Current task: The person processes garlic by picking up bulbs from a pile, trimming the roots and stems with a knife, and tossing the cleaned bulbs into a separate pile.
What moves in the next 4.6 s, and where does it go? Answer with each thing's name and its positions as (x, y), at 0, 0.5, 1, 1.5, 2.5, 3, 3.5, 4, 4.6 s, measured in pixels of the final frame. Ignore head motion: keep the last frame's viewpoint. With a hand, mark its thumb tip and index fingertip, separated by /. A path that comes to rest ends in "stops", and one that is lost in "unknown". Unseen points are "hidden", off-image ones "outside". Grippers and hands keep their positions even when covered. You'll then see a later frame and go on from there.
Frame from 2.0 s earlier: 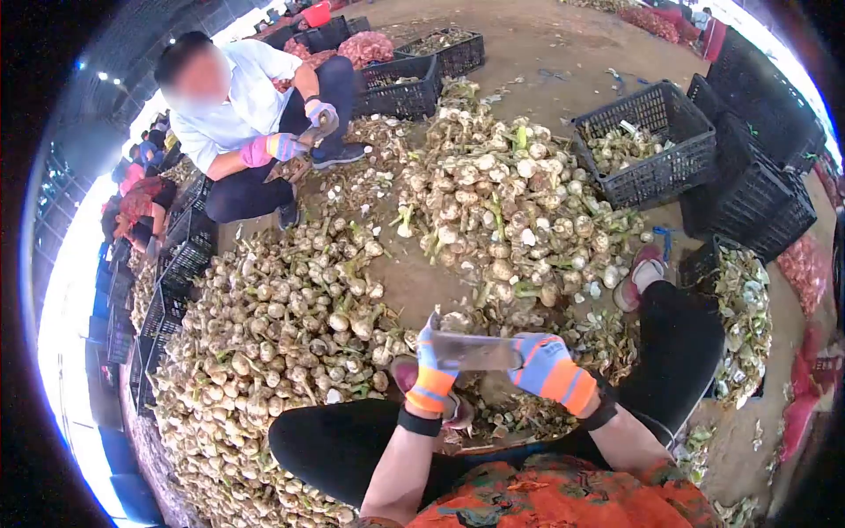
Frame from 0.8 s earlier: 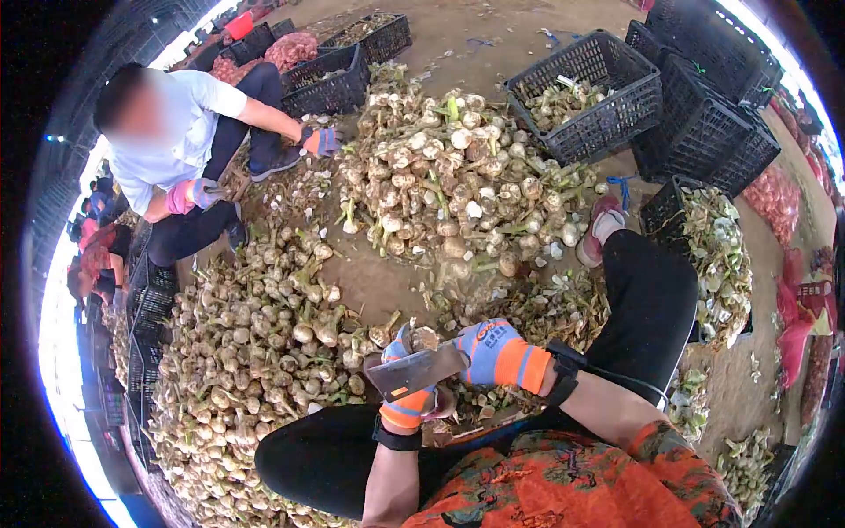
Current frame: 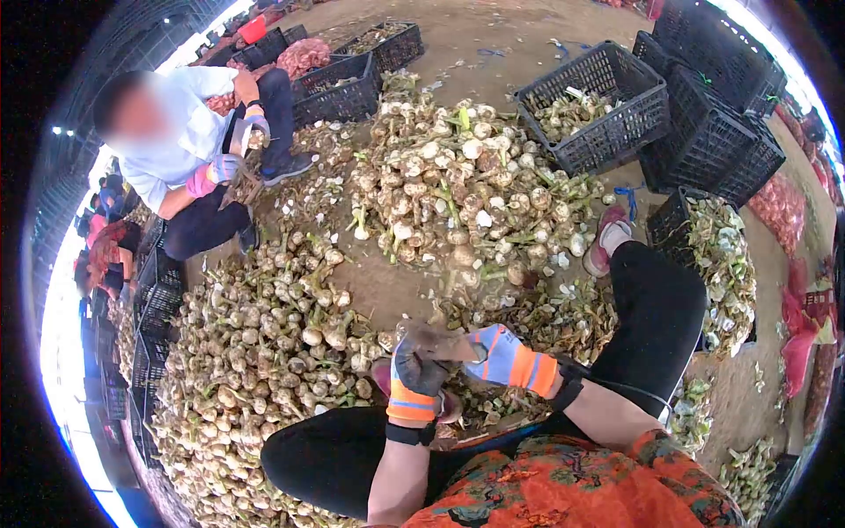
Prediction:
broad-bladed knife: (442, 345) (453, 357) (602, 240) (596, 241) (430, 373) (439, 378) (502, 304) (438, 355) (587, 245)
garlic bulb: hidden hidden hidden (478, 289) (441, 341) (443, 349) (413, 337) hidden hidden
left hand: (410, 334)/(424, 325) (443, 353)/(438, 340) (390, 309)/(389, 301) (469, 285)/(473, 281) (458, 352)/(439, 331) (461, 364)/(439, 337) (438, 345)/(434, 338) (419, 343)/(431, 333) (408, 330)/(405, 322)
right hand: (462, 363)/(461, 351) (477, 355)/(479, 343) (565, 277)/(563, 279) (549, 280)/(545, 279) (480, 376)/(480, 358) (481, 381)/(483, 359) (492, 334)/(495, 326) (470, 369)/(473, 352) (544, 284)/(544, 283)

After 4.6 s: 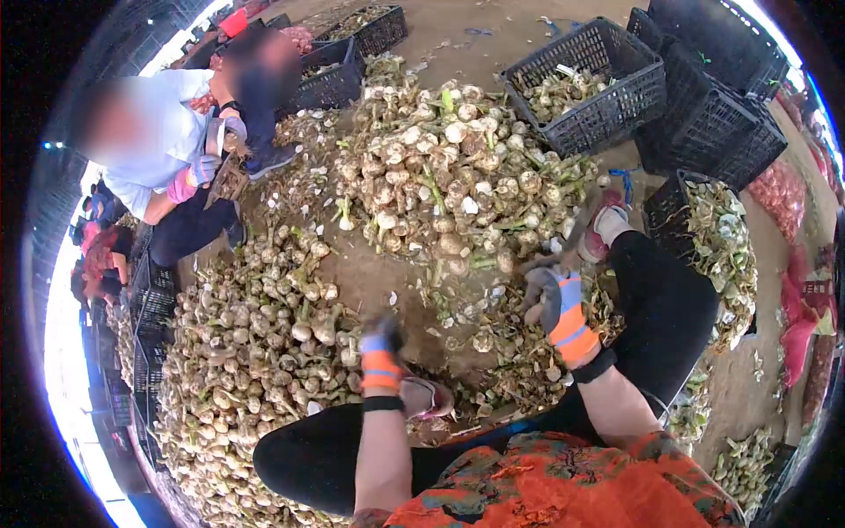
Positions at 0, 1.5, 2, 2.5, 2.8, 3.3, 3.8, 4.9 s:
broad-bladed knife: (578, 235) (414, 366) (423, 370) (455, 319) (450, 335) (613, 240) (562, 256) (406, 377)
garlic bulb: hidden hidden hidden hidden hidden hidden (462, 280) (405, 344)
left hand: (392, 326)/(390, 318) (399, 333)/(409, 326) (426, 344)/(424, 333) (393, 331)/(395, 330) (413, 340)/(413, 331) (502, 278)/(482, 255) (467, 284)/(458, 268) (392, 348)/(394, 328)
right hand: (532, 278)/(532, 277) (458, 373)/(457, 353) (465, 372)/(464, 351) (459, 352)/(455, 342) (467, 333)/(471, 327) (549, 288)/(542, 284) (525, 291)/(527, 288) (450, 387)/(452, 364)

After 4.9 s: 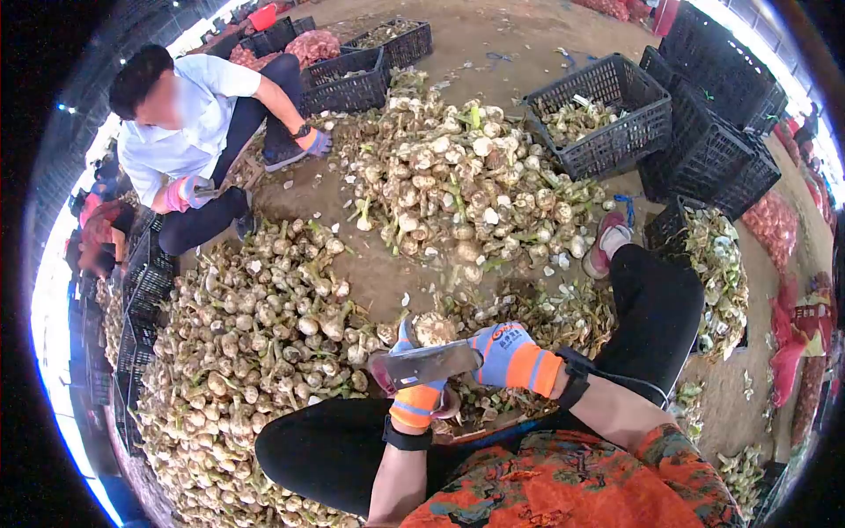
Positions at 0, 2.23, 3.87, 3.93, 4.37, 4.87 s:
broad-bladed knife: (433, 363) (580, 242) (489, 291) (475, 297) (446, 351) (506, 276)
garlic bulb: (467, 249) (457, 259) (424, 313) (431, 314) (449, 323) (425, 316)
left hand: (423, 332)/(422, 315) (455, 265)/(449, 260) (447, 324)/(416, 301) (449, 327)/(420, 302) (412, 323)/(443, 323) (425, 319)/(421, 313)
right hand: (477, 373)/(478, 352) (541, 287)/(530, 288) (488, 327)/(493, 316) (484, 336)/(485, 324) (491, 357)/(488, 341) (496, 303)/(501, 298)

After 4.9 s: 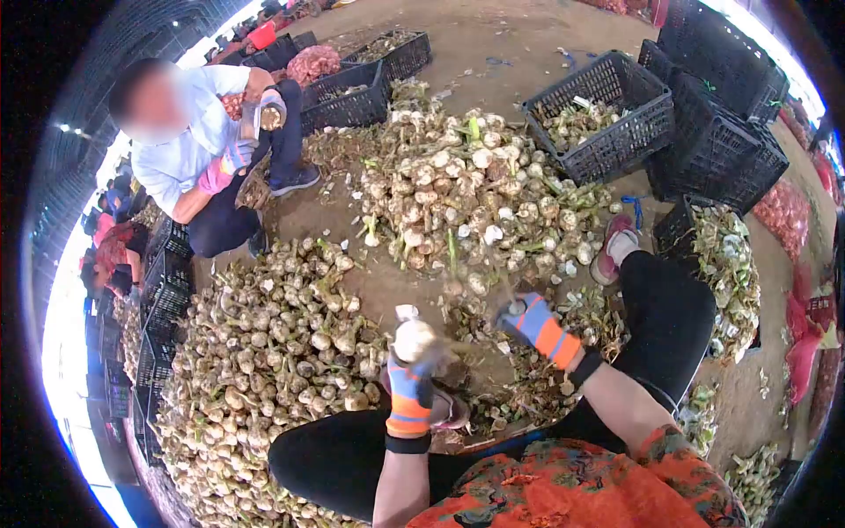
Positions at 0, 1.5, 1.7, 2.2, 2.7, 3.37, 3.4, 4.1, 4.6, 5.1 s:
broad-bladed knife: (507, 290) (492, 314) (448, 378) (448, 378) (505, 299) (577, 265) (576, 265) (564, 263) (444, 384) (447, 371)
garlic bulb: hidden (440, 329) (438, 341) (449, 347) (421, 344) hidden hidden hidden hidden hidden
garlic bulb: hidden hidden hidden hidden hidden hidden hidden (455, 312) (453, 344) (454, 343)
left hand: (422, 339)/(419, 333) (439, 324)/(443, 318) (427, 339)/(435, 326) (445, 345)/(450, 338) (430, 346)/(424, 333) (331, 339)/(336, 329) (373, 323)/(370, 313) (433, 298)/(457, 293) (421, 337)/(449, 330) (429, 339)/(454, 339)
right hand: (498, 318)/(503, 312) (503, 342)/(503, 338) (496, 385)/(495, 364) (493, 383)/(493, 364) (501, 325)/(504, 319) (541, 300)/(536, 308) (540, 301)/(536, 309) (528, 314)/(525, 313) (503, 386)/(504, 367) (494, 383)/(495, 363)

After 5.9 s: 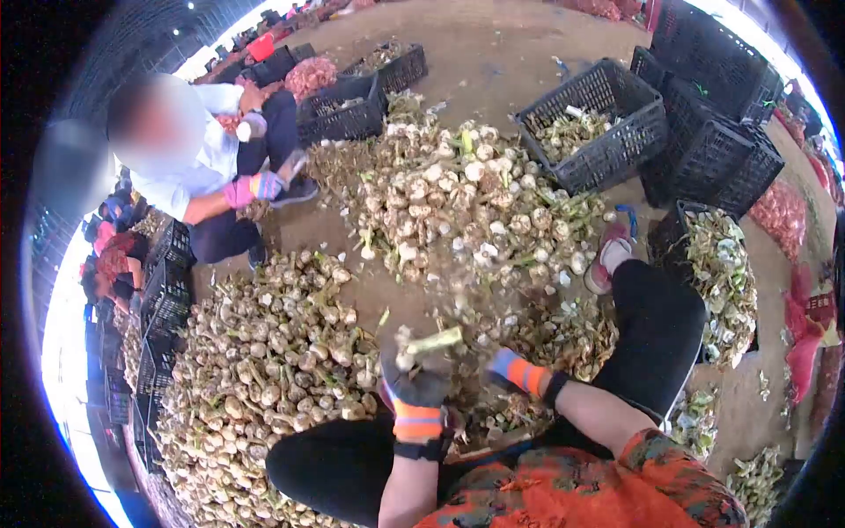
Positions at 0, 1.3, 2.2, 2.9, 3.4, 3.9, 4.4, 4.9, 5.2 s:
broad-bladed knife: (482, 363) (547, 279) (438, 387) (496, 318) (513, 319) (566, 277) (493, 304) (436, 385) (441, 387)
garlic bulb: hidden (419, 313) (450, 357) (408, 349) (359, 348) hidden hidden hidden hidden
garlic bulb: hidden hidden hidden hidden hidden hidden (428, 275) (446, 356) (448, 360)
left hand: (375, 349)/(389, 341) (409, 307)/(423, 300) (452, 357)/(448, 350) (428, 348)/(418, 340) (343, 356)/(352, 350) (412, 268)/(386, 264) (441, 280)/(424, 264) (455, 357)/(449, 344) (467, 370)/(447, 349)
right hand: (490, 352)/(485, 359) (507, 347)/(509, 344) (488, 395)/(490, 379) (484, 352)/(489, 337) (502, 344)/(500, 352) (511, 347)/(522, 338) (499, 335)/(500, 325) (490, 392)/(489, 375) (491, 394)/(491, 375)

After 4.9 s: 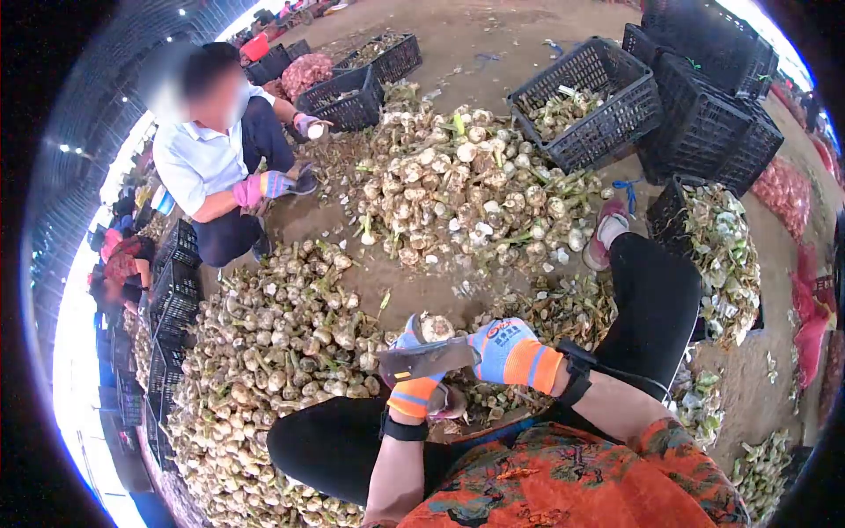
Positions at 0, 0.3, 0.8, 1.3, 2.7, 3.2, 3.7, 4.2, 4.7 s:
broad-bladed knife: (428, 359) (433, 362) (496, 276) (503, 301) (436, 360) (431, 363) (439, 360) (480, 273) (506, 293)
garlic bulb: (436, 329) (440, 334) (417, 330) (318, 320) hidden hidden hidden hidden hidden
garlic bulb: hidden hidden hidden hidden (435, 329) (439, 329) (434, 333) (410, 326) (313, 332)
left hand: (445, 330)/(438, 317) (458, 343)/(439, 324) (435, 332)/(415, 314) (296, 345)/(310, 321) (413, 319)/(429, 312) (451, 340)/(423, 312) (452, 341)/(432, 324) (423, 329)/(411, 316) (312, 352)/(316, 345)
right hand: (481, 364)/(481, 348) (483, 367)/(484, 349) (497, 302)/(499, 298) (499, 319)/(493, 327) (485, 368)/(486, 347) (481, 367)/(483, 351) (480, 365)/(481, 347) (486, 313)/(489, 311) (500, 318)/(498, 327)

